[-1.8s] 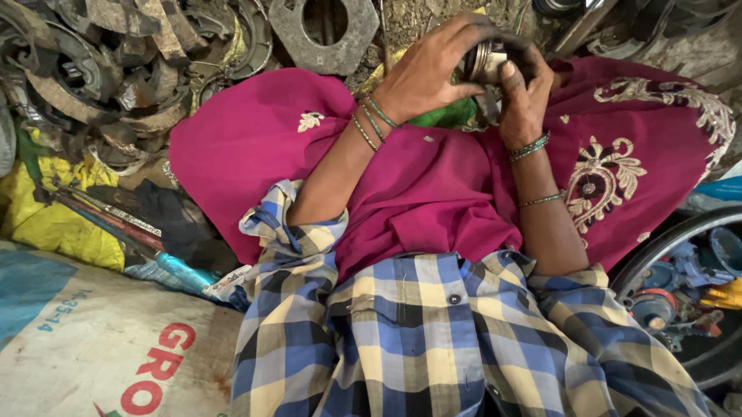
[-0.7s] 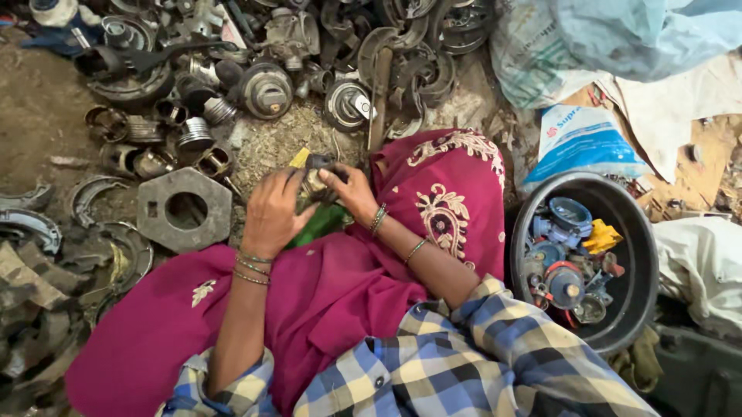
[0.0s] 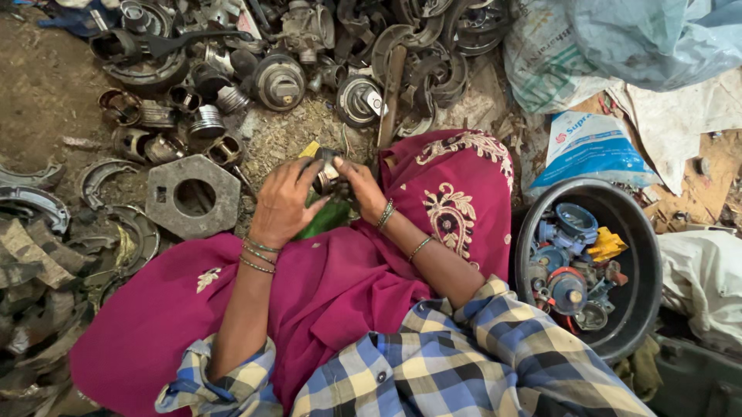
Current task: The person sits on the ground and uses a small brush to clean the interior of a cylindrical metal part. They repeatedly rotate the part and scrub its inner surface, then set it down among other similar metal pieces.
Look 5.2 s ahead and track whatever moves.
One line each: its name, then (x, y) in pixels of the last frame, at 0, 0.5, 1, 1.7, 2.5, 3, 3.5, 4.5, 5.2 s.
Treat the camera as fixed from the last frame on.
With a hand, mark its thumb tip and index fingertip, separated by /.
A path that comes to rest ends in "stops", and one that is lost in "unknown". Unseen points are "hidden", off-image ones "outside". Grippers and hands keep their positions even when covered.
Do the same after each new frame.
cylindrical metal piston: (326, 175) (321, 182) (321, 178) (324, 179) (312, 180) (299, 173) (277, 184) (249, 136) (243, 135)
long thin dark-handled tool: (381, 125) (381, 125) (381, 125) (381, 125) (381, 125) (381, 125) (381, 138) (399, 112) (425, 127)
left hand: (325, 201)/(317, 161) (328, 200)/(315, 164) (327, 194)/(316, 161) (328, 200)/(318, 160) (327, 188)/(312, 160) (320, 176)/(296, 148) (308, 193)/(261, 146) (264, 156)/(237, 128) (248, 153)/(240, 127)
right hand: (334, 155)/(324, 164) (325, 164)/(318, 157) (327, 163)/(319, 156) (329, 162)/(316, 159) (328, 163)/(314, 157) (358, 134)/(352, 131) (354, 153)/(385, 126) (398, 135)/(394, 116) (424, 146)/(417, 125)

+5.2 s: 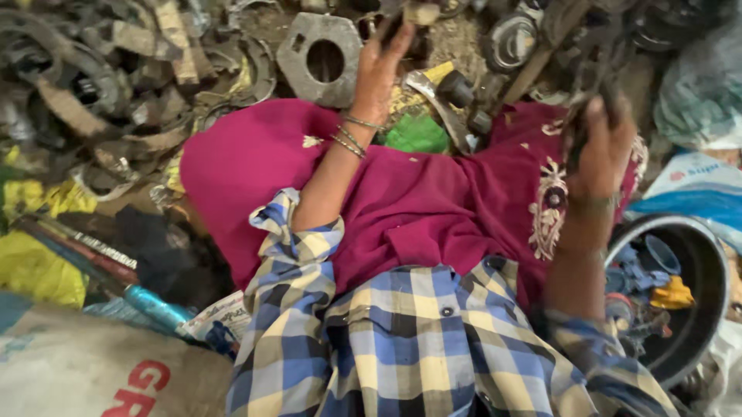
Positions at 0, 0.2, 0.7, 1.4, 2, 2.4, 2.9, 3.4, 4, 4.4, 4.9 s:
cylindrical metal piston: (412, 14) (431, 18) (435, 25) (437, 26) (431, 32) (427, 33) (434, 46) (435, 38) (440, 51) (444, 41) (441, 42)
long thin dark-handled tool: (603, 83) (512, 112) (481, 130) (498, 123) (487, 127) (488, 126) (496, 119) (494, 133) (503, 121) (510, 128) (505, 129)
left hand: (412, 32)/(407, 7) (429, 46)/(415, 1) (436, 59)/(421, 8) (440, 59)/(428, 9) (442, 63)/(426, 12) (443, 62)/(427, 13) (448, 71)/(432, 20) (446, 66)/(427, 14) (454, 78)/(438, 22) (449, 71)/(435, 18) (448, 77)/(432, 17)
right hand: (589, 103)/(590, 80) (525, 170)/(528, 135) (496, 184)/(493, 156) (508, 177)/(512, 145) (502, 180)/(505, 154) (504, 180)/(505, 147) (508, 174)/(511, 148) (508, 182)/(511, 159) (514, 174)/(517, 145) (524, 180)/(527, 150) (521, 180)/(523, 151)

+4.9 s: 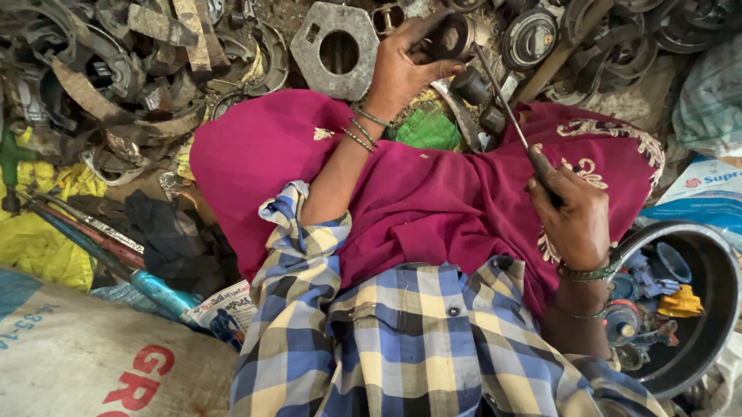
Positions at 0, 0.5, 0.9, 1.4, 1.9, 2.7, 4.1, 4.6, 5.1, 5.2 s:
cylindrical metal piston: (457, 37) (460, 39) (459, 32) (461, 37) (460, 46) (453, 41) (446, 76) (448, 73) (453, 82) (454, 83)
long thin dark-handled tool: (518, 130) (500, 142) (515, 136) (517, 137) (528, 126) (517, 135) (563, 63) stops
left hand: (462, 74)/(449, 11) (461, 76)/(451, 8) (463, 66)/(451, 8) (463, 69)/(454, 9) (467, 75)/(461, 18) (460, 69)/(454, 14) (448, 90)/(446, 66) (446, 76)/(444, 61) (448, 102)/(459, 59) (446, 102)/(459, 60)
right hand: (531, 182)/(535, 153) (523, 190)/(524, 163) (533, 190)/(536, 156) (533, 190)/(536, 157) (539, 183)/(543, 149) (533, 190)/(537, 156) (434, 104)/(457, 65) (448, 92)/(453, 63) (463, 76)/(456, 67) (460, 77)/(455, 68)

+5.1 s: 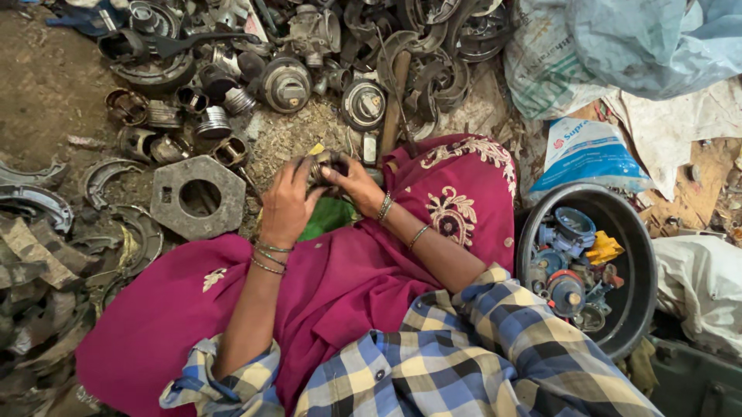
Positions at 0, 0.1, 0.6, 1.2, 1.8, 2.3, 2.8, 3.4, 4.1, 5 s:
right hand: (322, 166)/(316, 157) (320, 168)/(316, 157) (310, 177)/(314, 160) (315, 170)/(318, 154) (330, 161)/(314, 152) (325, 160)/(313, 153) (328, 157)/(312, 149) (324, 158)/(313, 154) (330, 157)/(313, 159) (328, 152)/(312, 156)

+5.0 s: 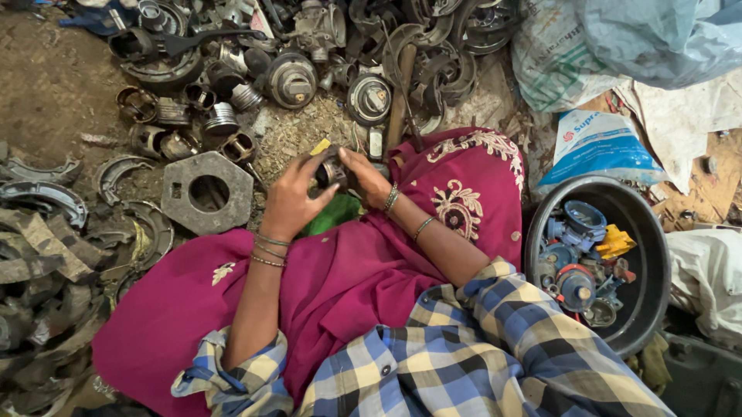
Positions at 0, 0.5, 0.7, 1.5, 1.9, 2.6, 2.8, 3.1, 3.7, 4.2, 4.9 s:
cylindrical metal piston: (330, 173) (328, 172) (329, 173) (331, 164) (336, 161) (338, 161) (341, 160) (335, 162) (317, 164) (294, 145) (281, 139)
long thin dark-handled tool: (407, 107) (407, 107) (407, 107) (407, 107) (407, 107) (407, 107) (407, 107) (407, 107) (408, 103) (409, 100) (367, 204)
left hand: (336, 188)/(323, 152) (333, 187)/(321, 153) (333, 190)/(317, 154) (340, 178)/(320, 142) (347, 180)/(325, 137) (337, 167)/(328, 145) (339, 170)/(328, 146) (341, 172)/(325, 142) (335, 170)/(318, 143) (309, 153)/(293, 124) (299, 154)/(261, 129)
right hand: (334, 145)/(317, 149) (328, 153)/(318, 152) (330, 146)/(315, 151) (354, 139)/(336, 148) (360, 130)/(326, 137) (351, 128)/(324, 143) (354, 129)/(330, 145) (352, 133)/(325, 146) (382, 94)/(399, 98) (397, 112)/(410, 92) (406, 227)/(394, 203)

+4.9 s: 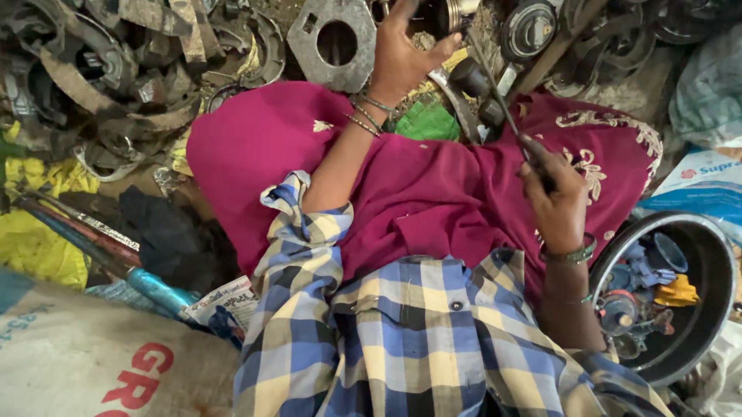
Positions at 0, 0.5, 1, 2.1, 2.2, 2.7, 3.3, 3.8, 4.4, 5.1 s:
cylindrical metal piston: (450, 13) (456, 16) (458, 22) (451, 18) (450, 18) (465, 50) (438, 9) (441, 12) (429, 16) (428, 35)
long thin dark-handled tool: (509, 118) (505, 124) (506, 119) (504, 124) (504, 123) (513, 96) (510, 107) (506, 110) (493, 125) (519, 96)
left hand: (458, 39)/outside (455, 50)/outside (461, 53)/outside (456, 47)/outside (454, 48)/outside (469, 66)/(460, 12) (452, 29)/(438, 0) (456, 39)/outside (439, 48)/outside (427, 41)/(431, 16)
right hand: (523, 164)/(529, 133) (522, 172)/(525, 146) (520, 166)/(523, 140) (519, 170)/(520, 143) (518, 168)/(518, 141) (521, 144)/(525, 115) (522, 159)/(526, 128) (521, 160)/(519, 133) (501, 176)/(499, 140) (492, 143)/(496, 129)

